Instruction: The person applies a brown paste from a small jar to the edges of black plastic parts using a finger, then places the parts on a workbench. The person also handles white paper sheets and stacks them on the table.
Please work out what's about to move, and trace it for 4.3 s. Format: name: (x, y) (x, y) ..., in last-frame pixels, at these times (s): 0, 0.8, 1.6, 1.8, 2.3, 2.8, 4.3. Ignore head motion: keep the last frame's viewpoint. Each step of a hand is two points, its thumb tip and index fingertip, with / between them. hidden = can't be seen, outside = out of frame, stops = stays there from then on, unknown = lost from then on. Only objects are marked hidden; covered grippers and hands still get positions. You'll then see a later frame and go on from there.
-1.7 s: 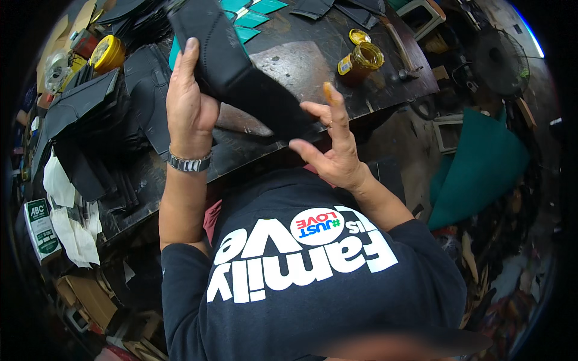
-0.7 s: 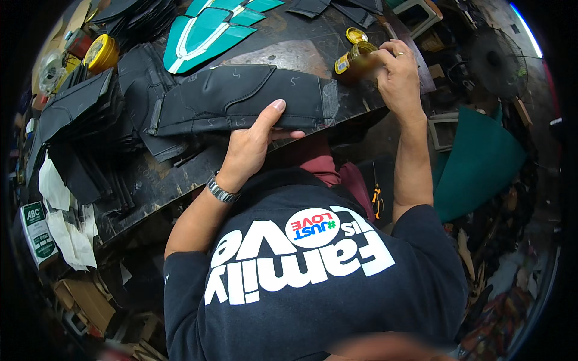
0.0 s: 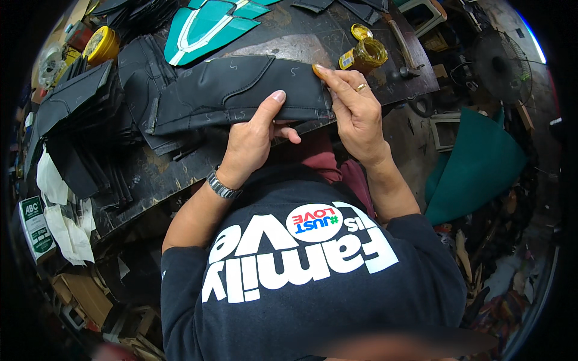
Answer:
black stitched leather-like panel: (239, 90) (236, 91) (238, 93) (236, 97) (269, 13) outside outside
left hand: (276, 95)/(292, 98) (273, 90)/(289, 93) (274, 90)/(289, 95) (294, 127)/(291, 109) (309, 126)/(317, 93) (271, 104)/(271, 92) (270, 106)/(272, 99)
right hand: (334, 90)/(320, 69) (334, 97)/(317, 80) (341, 123)/(329, 112) (307, 134)/(337, 74) (307, 120)/(330, 25) outside (372, 76)/(395, 40)

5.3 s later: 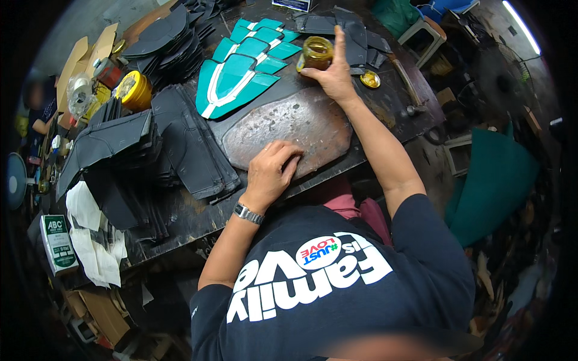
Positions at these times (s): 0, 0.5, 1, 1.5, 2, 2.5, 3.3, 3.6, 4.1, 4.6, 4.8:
yellow jar lid: (370, 79) (369, 77) (378, 89) (333, 56) (312, 46) hidden hidden (312, 46) stops
left hand: (295, 159)/(299, 152) (296, 158)/(299, 152) (302, 158)/(301, 150) (323, 78)/(298, 49) (323, 78)/(304, 52) (326, 77)/(307, 58) (319, 73)/(303, 55) (319, 72)/(299, 52) (318, 72)/(296, 51) (321, 72)/(296, 49) (322, 74)/(292, 44)
right hand: (301, 71)/(339, 26) (352, 78)/(391, 48) (367, 91)/(394, 65) (327, 64)/(318, 17) (305, 54)/(302, 17) (299, 45)/(297, 35) (301, 53)/(310, 38) (322, 66)/(320, 45) (318, 63)/(318, 48) (325, 111)/(348, 76) (325, 115)/(346, 86)

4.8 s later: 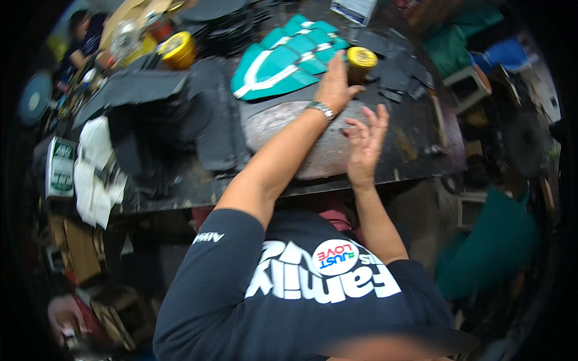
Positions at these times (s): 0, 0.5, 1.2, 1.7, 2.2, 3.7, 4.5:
left hand: (361, 89)/(340, 52) (274, 179)/(276, 159) (144, 191)/(141, 186) (143, 209)/(139, 205) (172, 177)/(126, 161) (153, 194)/(124, 188) (220, 243)/(213, 236)
right hand: (351, 128)/(380, 107) (346, 130)/(373, 104) (243, 182)/(220, 153) (224, 159)/(210, 123) (138, 106)/(115, 60) (139, 111)/(116, 78) (195, 185)/(166, 167)

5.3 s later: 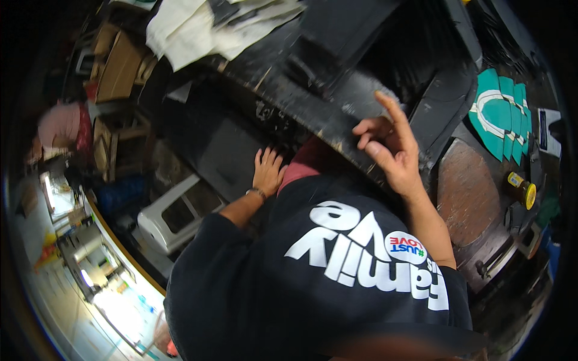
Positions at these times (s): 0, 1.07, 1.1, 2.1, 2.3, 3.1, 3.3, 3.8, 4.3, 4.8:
white sheet with black tab: outside outside outside outside outside outside outside (284, 88) (344, 153) (390, 156)
left hand: (286, 167)/(282, 154) (274, 154)/(282, 136) (274, 153)/(282, 136) (298, 160)/(303, 158) (278, 151)/(281, 148) outside outside (264, 120)/(281, 91) (312, 155)/(333, 134) (372, 128)/(382, 119)
right hand: (366, 146)/(376, 95) (431, 120)/(396, 91) (430, 119)/(396, 90) (363, 133)/(365, 98) (365, 130)/(365, 95) (339, 147)/(360, 110) (322, 151)/(349, 109) (309, 115)/(382, 78) (375, 177)/(451, 171) (426, 181)/(477, 182)

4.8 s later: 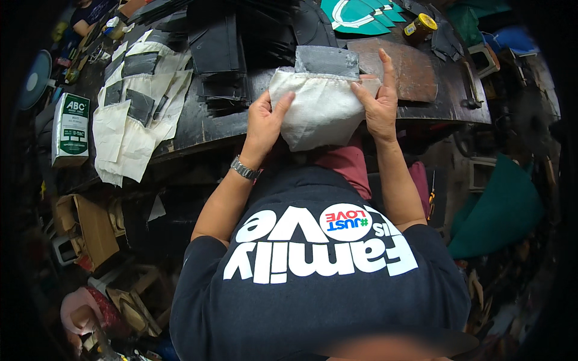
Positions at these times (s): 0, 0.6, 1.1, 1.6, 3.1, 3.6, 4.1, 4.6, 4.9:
white sheet with black tab: (322, 104) (347, 77) (379, 71) (381, 70) (381, 70) hidden hidden hidden hidden
white sheet with black tab: (143, 79) (143, 79) (143, 79) (143, 79) (333, 110) (378, 74) (378, 73) (386, 66) (386, 66)
left hand: (290, 96)/(292, 87) (282, 74)/(293, 76) (291, 107)/(295, 102) (199, 90)/(200, 84) (314, 68)/(306, 58) (362, 44)/(359, 25) (364, 36)/(365, 15) (169, 96)/(159, 87) (139, 126)/(126, 121)
right hand: (352, 86)/(378, 51) (376, 54)/(396, 27) (401, 55)/(417, 34) (405, 56)/(412, 36) (357, 109)/(378, 56) (402, 67)/(417, 47) (398, 66)/(419, 47) (406, 63)/(425, 45) (408, 51)/(433, 37)

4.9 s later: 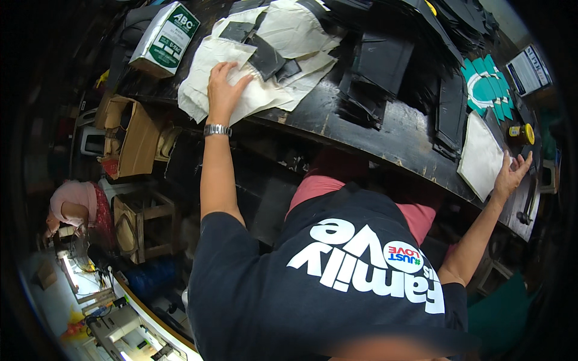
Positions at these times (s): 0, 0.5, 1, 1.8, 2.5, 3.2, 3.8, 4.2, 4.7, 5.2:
white sheet with black tab: (217, 56) (219, 56) (219, 54) (360, 111) (463, 166) (479, 157) stops
white sheet with black tab: (253, 94) (253, 94) (253, 94) (253, 94) (253, 94) (253, 94) (253, 94) (253, 94) (253, 94) (225, 84)
left hand: (249, 76)/(237, 63) (242, 67)/(238, 63) (243, 67)/(238, 63) (378, 125)/(381, 115) (448, 137)/(448, 126) (472, 117)/(470, 110) (468, 119)/(472, 104) (458, 144)/(468, 129) (274, 93)/(257, 72) (265, 64)/(257, 61)
right hand: (505, 150)/(527, 150) (415, 140)/(434, 101) (388, 151)/(401, 109) (409, 141)/(441, 97) (490, 164)/(509, 149) (501, 157)/(519, 151) (498, 162)/(515, 155) (496, 161)/(517, 153) (501, 160)/(521, 161) (501, 157)/(521, 158)

